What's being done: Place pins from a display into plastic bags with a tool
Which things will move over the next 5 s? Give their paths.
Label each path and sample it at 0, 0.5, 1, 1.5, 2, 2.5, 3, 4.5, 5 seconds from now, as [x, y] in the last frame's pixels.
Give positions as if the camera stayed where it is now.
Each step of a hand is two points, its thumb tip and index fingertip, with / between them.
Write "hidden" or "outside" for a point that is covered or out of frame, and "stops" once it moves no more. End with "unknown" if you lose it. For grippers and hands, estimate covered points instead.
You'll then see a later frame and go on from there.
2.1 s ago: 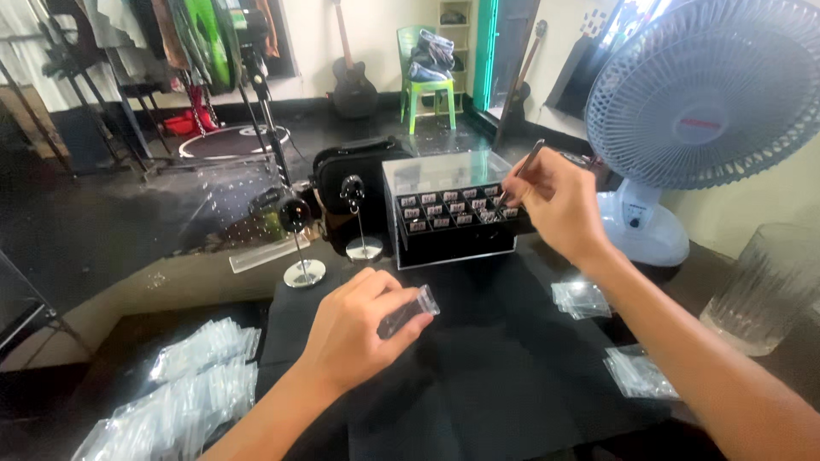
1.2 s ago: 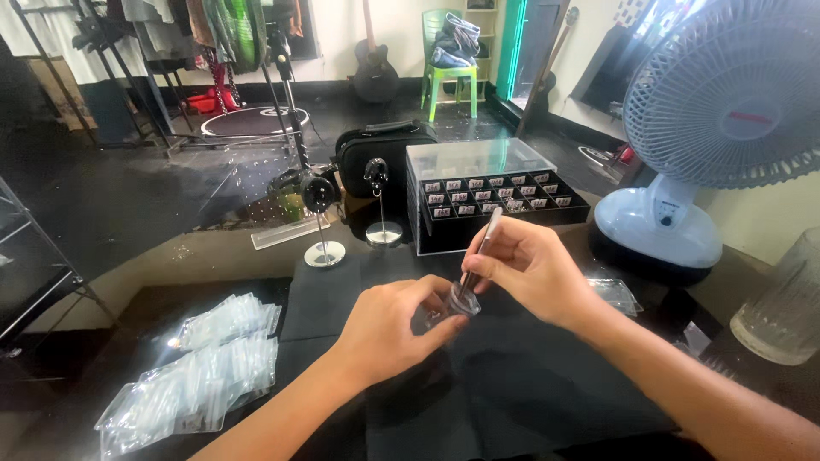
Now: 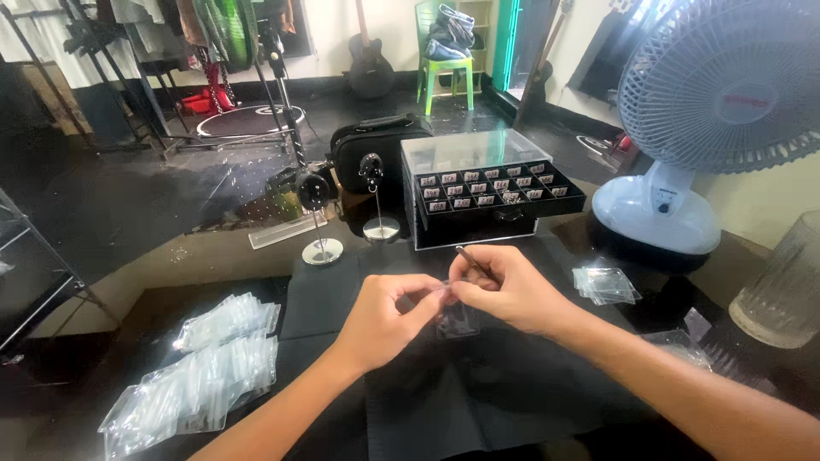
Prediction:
metal tweezers: [474, 262] [475, 260] [476, 260] [482, 258] [476, 269] [476, 272] [468, 265] [482, 280] [571, 246]
small clear plastic bag: [454, 311] [451, 302] [442, 300] [442, 297] [443, 297] [440, 300] [441, 301] [442, 292] [599, 284]
left hand: [444, 293]/[454, 307] [438, 285]/[439, 297] [441, 284]/[440, 284] [435, 277]/[438, 274] [437, 277]/[439, 275] [436, 284]/[439, 278] [440, 278]/[440, 275] [440, 298]/[422, 299] [348, 263]/[349, 266]
right hand: [454, 292]/[450, 288] [455, 284]/[449, 282] [452, 284]/[448, 282] [457, 277]/[455, 279] [449, 283]/[451, 285] [450, 283]/[444, 284] [454, 281]/[450, 283] [448, 287]/[450, 283] [564, 262]/[563, 259]

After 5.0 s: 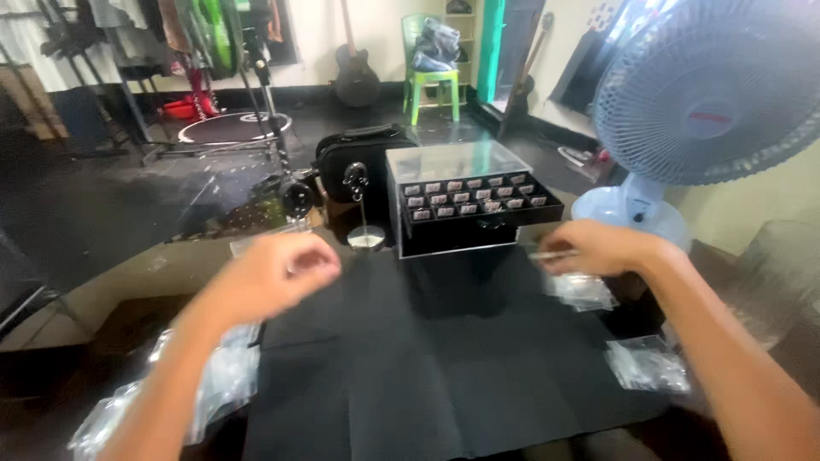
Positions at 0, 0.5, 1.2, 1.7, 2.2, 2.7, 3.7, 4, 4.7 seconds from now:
metal tweezers: [553, 255] [512, 268] [456, 301] [454, 300] [448, 304] [442, 314] [447, 295] [459, 289] [568, 172]
small clear plastic bag: hidden [217, 326] [389, 305] [419, 326] [420, 328] [410, 341] [415, 321] [409, 317] [403, 308]
left hand: [335, 272]/[336, 276] [207, 338]/[208, 316] [397, 316]/[392, 300] [418, 318]/[429, 307] [424, 317]/[414, 318] [419, 314]/[422, 317] [436, 346]/[435, 294] [432, 327]/[430, 288] [426, 322]/[418, 283]
right hand: [547, 270]/[546, 267] [517, 273]/[501, 263] [432, 307]/[418, 301] [428, 305]/[420, 314] [433, 314]/[424, 307] [428, 329]/[419, 324] [420, 317]/[414, 323] [428, 306]/[447, 320] [546, 169]/[552, 172]

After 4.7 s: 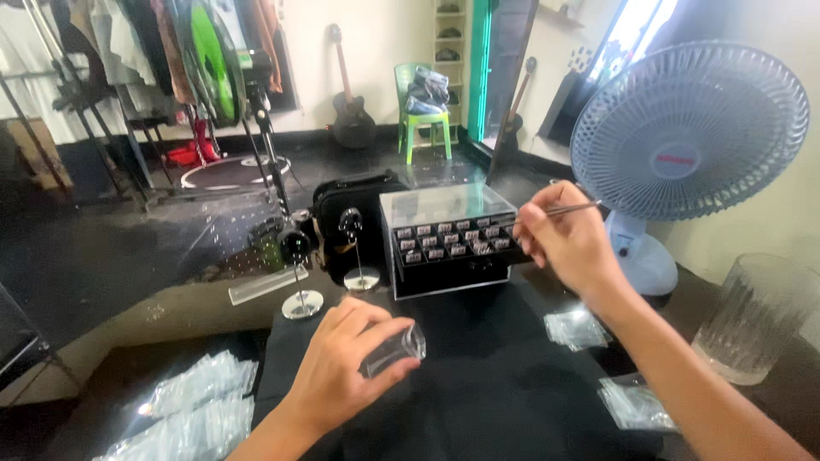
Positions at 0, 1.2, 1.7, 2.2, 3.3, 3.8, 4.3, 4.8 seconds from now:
metal tweezers: [545, 215] [522, 222] [452, 305] hidden [455, 317] [459, 315] [453, 320] [468, 305]
small clear plastic bag: [395, 350] [393, 348] [400, 347] [403, 355] [412, 355] [407, 351] [407, 361] [423, 350]
left hand: [417, 363]/[409, 324] [415, 358]/[410, 329] [422, 354]/[409, 330] [428, 359]/[391, 349] [408, 338]/[410, 339] [402, 333]/[404, 334] [407, 339]/[407, 340] [420, 352]/[418, 353]
right hand: [524, 213]/[530, 215] [502, 217]/[516, 230] [429, 311]/[447, 318] [425, 327]/[423, 342] [419, 336]/[424, 342] [427, 332]/[422, 331] [427, 340]/[420, 339] [437, 335]/[441, 332]

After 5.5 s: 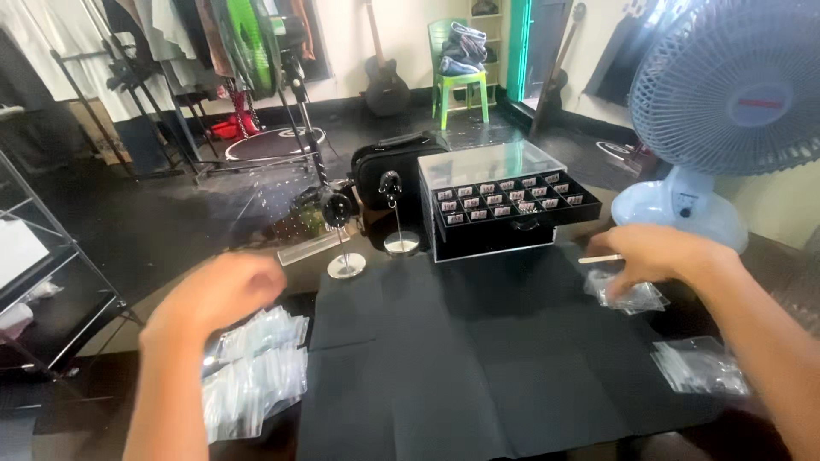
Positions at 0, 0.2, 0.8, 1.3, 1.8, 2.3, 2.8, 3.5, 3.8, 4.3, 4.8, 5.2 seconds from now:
metal tweezers: [602, 259] [571, 267] [522, 308] [513, 283] [518, 280] [519, 277] [511, 281] [584, 222] [597, 185] [563, 187] stops
small clear plastic bag: hidden [265, 329] [297, 280] [461, 309] [465, 322] [470, 318] [457, 307] stops
left hand: [273, 291]/[284, 293] [244, 350]/[256, 324] [280, 298]/[291, 293] [454, 301]/[455, 301] [473, 309]/[472, 304] [476, 311]/[470, 306] [473, 325]/[479, 274] [467, 315]/[469, 287] [466, 317]/[469, 289] [465, 320]/[468, 293] [466, 318]/[468, 293] [472, 319]/[470, 292]
right hand: [612, 299]/[591, 251] [576, 283]/[560, 253] [508, 316]/[495, 319] [470, 297]/[457, 303] [473, 306]/[466, 313] [476, 302]/[466, 296] [476, 304]/[473, 298] [570, 198]/[555, 223] [566, 178]/[576, 174] [542, 198]/[554, 194] [547, 188]/[557, 196] [544, 190]/[559, 193]

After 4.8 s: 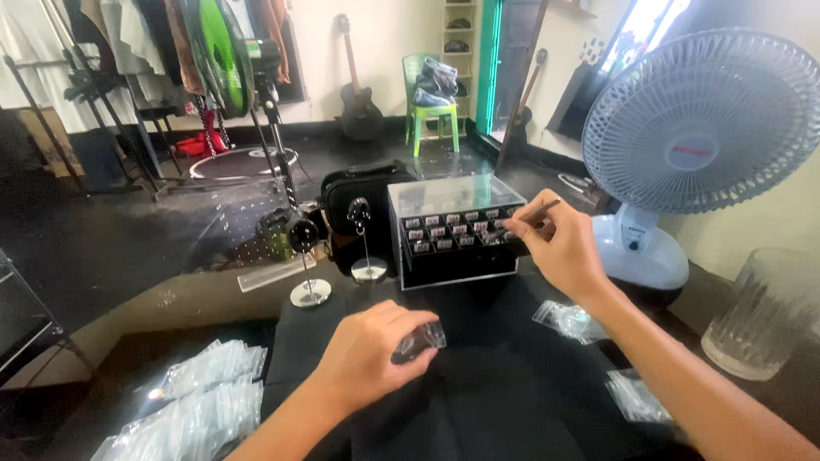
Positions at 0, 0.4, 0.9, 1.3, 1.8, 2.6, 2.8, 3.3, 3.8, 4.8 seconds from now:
metal tweezers: [524, 219] [525, 217] [525, 217] [530, 214] [471, 282] [470, 307] [480, 307] [470, 315] [483, 302] [564, 293]
small clear plastic bag: [420, 341] [422, 337] [423, 337] [421, 327] [420, 327] [441, 347] [439, 346] [433, 339] [436, 334] [577, 317]
left hand: [431, 350]/[432, 324] [437, 351]/[435, 322] [437, 349]/[435, 323] [434, 344]/[429, 314] [441, 341]/[427, 315] [433, 324]/[434, 336] [431, 322]/[436, 331] [433, 325]/[429, 327] [427, 312]/[428, 315] [411, 352]/[398, 352]
right hand: [509, 222]/[517, 230] [506, 223]/[520, 227] [507, 221]/[519, 225] [511, 214]/[521, 217] [452, 288]/[458, 289] [440, 322]/[444, 331] [437, 321]/[438, 332] [440, 316]/[443, 325] [449, 309]/[446, 311] [562, 312]/[569, 308]

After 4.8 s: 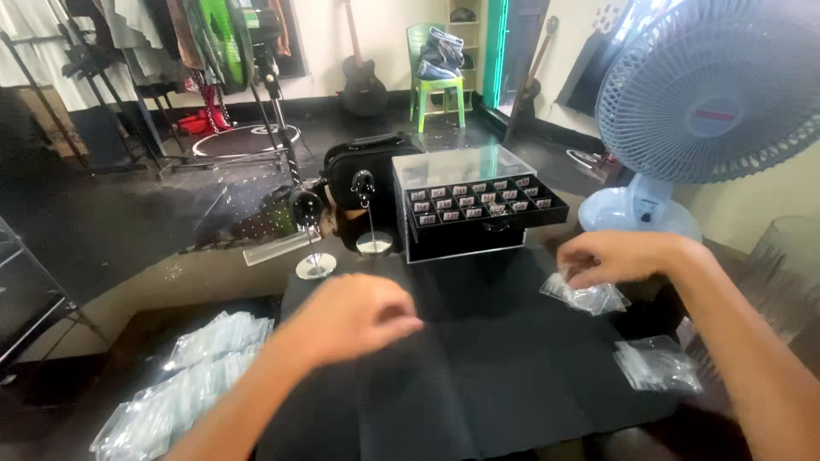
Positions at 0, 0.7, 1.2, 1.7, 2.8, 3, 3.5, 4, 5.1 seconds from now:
metal tweezers: [573, 266] [514, 304] [498, 318] [473, 317] [485, 303] [490, 298] [484, 297] [482, 290] [539, 193]
small clear plastic bag: hidden [227, 334] [228, 335] [354, 287] [439, 344] [442, 312] [433, 314] stops
left hand: [417, 324]/[403, 325] [225, 339]/[221, 330] [228, 335]/[225, 327] [351, 282]/[352, 290] [440, 316]/[442, 320] [454, 324]/[446, 305] [445, 335]/[456, 283] [448, 328]/[449, 288] [444, 323]/[444, 291]
right hand: [570, 285]/[578, 281] [503, 316]/[492, 310] [496, 324]/[488, 327] [454, 318]/[437, 311] [445, 316]/[457, 330] [448, 301]/[448, 313] [447, 309]/[455, 313] [446, 300]/[445, 304] [520, 199]/[528, 205]

